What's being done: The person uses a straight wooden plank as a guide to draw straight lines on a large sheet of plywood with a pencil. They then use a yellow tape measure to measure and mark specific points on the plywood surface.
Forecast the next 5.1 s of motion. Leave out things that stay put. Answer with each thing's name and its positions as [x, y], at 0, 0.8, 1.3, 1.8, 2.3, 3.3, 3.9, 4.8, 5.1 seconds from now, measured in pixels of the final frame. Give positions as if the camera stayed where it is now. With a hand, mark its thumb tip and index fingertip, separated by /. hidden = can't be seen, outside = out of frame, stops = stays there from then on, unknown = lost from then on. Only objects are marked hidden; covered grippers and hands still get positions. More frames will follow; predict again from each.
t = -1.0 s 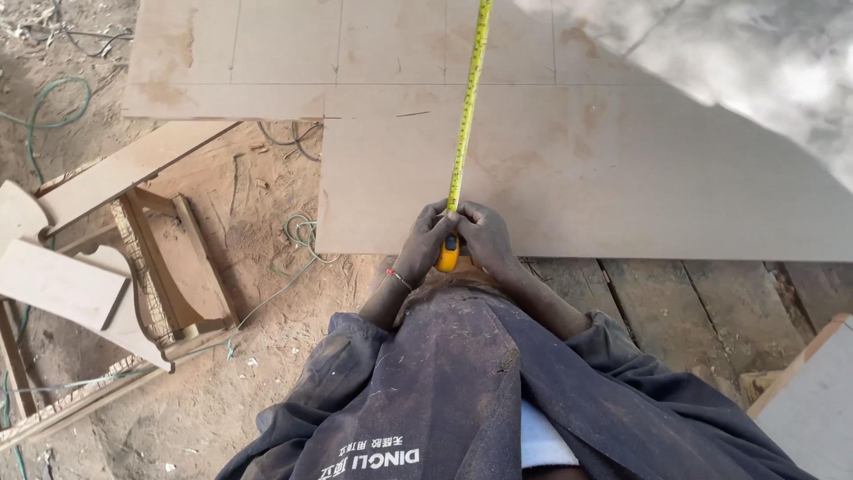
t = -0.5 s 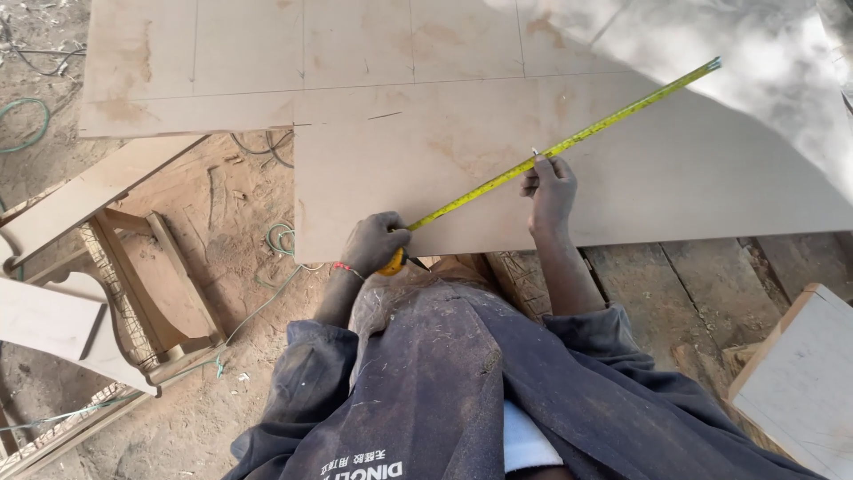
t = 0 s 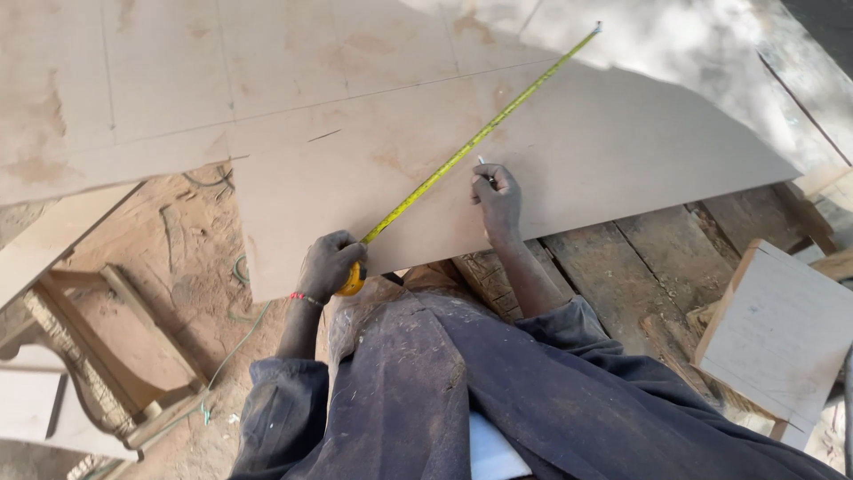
right hand: [475, 178]/[474, 171] [476, 174]/[464, 172] [432, 186]/[430, 195] [432, 186]/[432, 195] [433, 185]/[434, 194] [492, 154]/[491, 160] stops

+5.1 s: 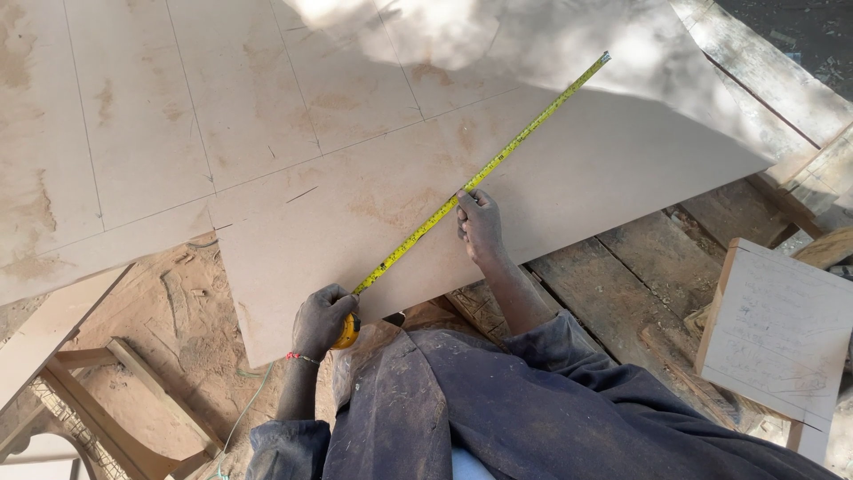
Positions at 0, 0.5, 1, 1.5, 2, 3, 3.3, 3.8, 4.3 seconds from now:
yellow tape measure: [345, 331] [343, 332] [344, 332] [343, 331] [345, 330] [345, 330] [344, 330] [353, 334] [320, 295]
left hand: [357, 305]/[359, 305] [355, 305]/[358, 307] [357, 305]/[358, 307] [356, 305]/[358, 306] [355, 304]/[358, 306] [356, 301]/[357, 304] [355, 302]/[356, 304] [371, 308]/[371, 310] [337, 270]/[336, 275]
right hand: [460, 194]/[458, 198] [458, 196]/[455, 199] [458, 196]/[456, 198] [458, 197]/[455, 199] [458, 196]/[456, 199] [457, 197]/[456, 200] [455, 197]/[454, 201] [437, 209]/[441, 218] [499, 165]/[499, 168]

